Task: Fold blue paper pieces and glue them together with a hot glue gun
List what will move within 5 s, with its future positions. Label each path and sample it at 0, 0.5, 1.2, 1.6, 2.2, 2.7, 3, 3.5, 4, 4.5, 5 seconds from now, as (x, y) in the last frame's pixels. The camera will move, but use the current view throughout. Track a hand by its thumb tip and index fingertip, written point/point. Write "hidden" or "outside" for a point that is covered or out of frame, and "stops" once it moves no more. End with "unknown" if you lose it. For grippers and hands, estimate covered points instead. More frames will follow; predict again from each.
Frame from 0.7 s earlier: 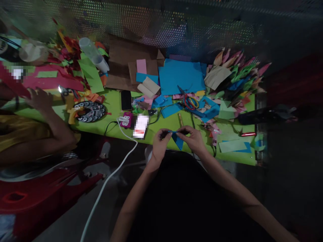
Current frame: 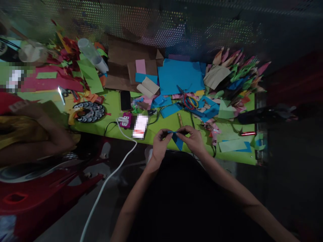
folded blue paper piece: (177, 139) (177, 140) (176, 139) (175, 137) (176, 136) (178, 139) (178, 139) (176, 136) (173, 139) (166, 147) (166, 140)
left hand: (173, 133)/(170, 132) (172, 133)/(170, 132) (172, 132)/(170, 131) (173, 131)/(170, 131) (173, 130)/(171, 131) (173, 132)/(172, 132) (173, 132)/(171, 133) (173, 131)/(170, 131) (167, 132)/(164, 133) (160, 138)/(159, 138) (158, 134)/(156, 135)
right hand: (176, 133)/(176, 134) (175, 133)/(176, 134) (174, 133)/(175, 132) (176, 131)/(177, 132) (177, 130)/(177, 130) (173, 130)/(172, 129) (174, 128)/(175, 130) (176, 131)/(177, 131) (174, 135)/(176, 136) (166, 142)/(169, 144) (169, 138)/(173, 143)

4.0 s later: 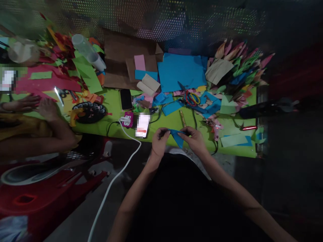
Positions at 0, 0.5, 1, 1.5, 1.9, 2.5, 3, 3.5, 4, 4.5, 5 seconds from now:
folded blue paper piece: (177, 138) (171, 145) (170, 138) (175, 143) (174, 136) stops
left hand: (171, 131)/(168, 131) (164, 137)/(163, 137) (162, 133)/(160, 134) (170, 143)/(172, 142) (172, 140)/(173, 138) (173, 140)/(173, 140) (174, 140)/(173, 139) (173, 138)/(172, 136) (173, 137)/(173, 136) (173, 139)/(173, 137) (172, 140)/(172, 137)
right hand: (178, 133)/(180, 135) (171, 141)/(174, 142) (173, 137)/(177, 141) (175, 139)/(176, 144) (174, 135)/(178, 134) (176, 135)/(179, 137) (175, 132)/(178, 135) (174, 129)/(178, 132) (175, 129)/(180, 132) (174, 132)/(180, 134) (173, 133)/(177, 134)

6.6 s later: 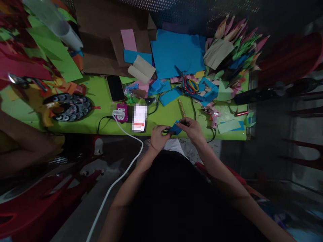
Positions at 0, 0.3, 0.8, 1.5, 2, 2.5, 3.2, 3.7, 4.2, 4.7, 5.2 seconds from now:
folded blue paper piece: (176, 128) (176, 129) (176, 129) (174, 128) (176, 129) (177, 129) (178, 130) (178, 130) (177, 129) (175, 128) (173, 122)
left hand: (171, 132)/(172, 129) (172, 132)/(172, 129) (171, 133)/(171, 130) (171, 131)/(171, 130) (172, 133)/(171, 130) (173, 133)/(173, 130) (174, 134)/(174, 130) (173, 134)/(174, 130) (172, 132)/(173, 130) (172, 131)/(172, 129) (165, 123)/(164, 122)

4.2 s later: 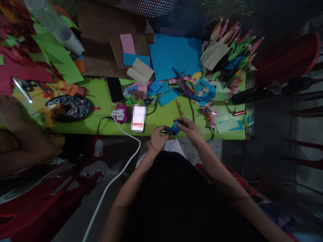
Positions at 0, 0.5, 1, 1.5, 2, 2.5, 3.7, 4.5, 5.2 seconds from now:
folded blue paper piece: (175, 128) (173, 127) (171, 122) (171, 125) (169, 123) (166, 125) (167, 119) stops
small yellowish ruler: (180, 109) (180, 109) (180, 109) (180, 109) (180, 109) (180, 109) (172, 120) stops
left hand: (171, 132)/(171, 130) (170, 131)/(170, 129) (163, 123)/(162, 122) (168, 125)/(168, 124) (169, 127)/(167, 123) (165, 125)/(166, 122) (155, 123)/(156, 119) (163, 125)/(165, 122) (167, 124)/(168, 122)
right hand: (175, 124)/(174, 123) (172, 127)/(175, 127) (177, 126)/(176, 126) (175, 126)/(177, 126) (174, 125)/(175, 125) (173, 132)/(172, 130) (176, 122)/(173, 123) stops

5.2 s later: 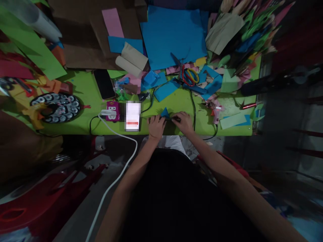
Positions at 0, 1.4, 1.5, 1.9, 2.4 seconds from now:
left hand: (165, 121)/(166, 119) (164, 128)/(168, 121) (164, 129)/(168, 122) (165, 126)/(169, 119) (166, 122)/(169, 114)

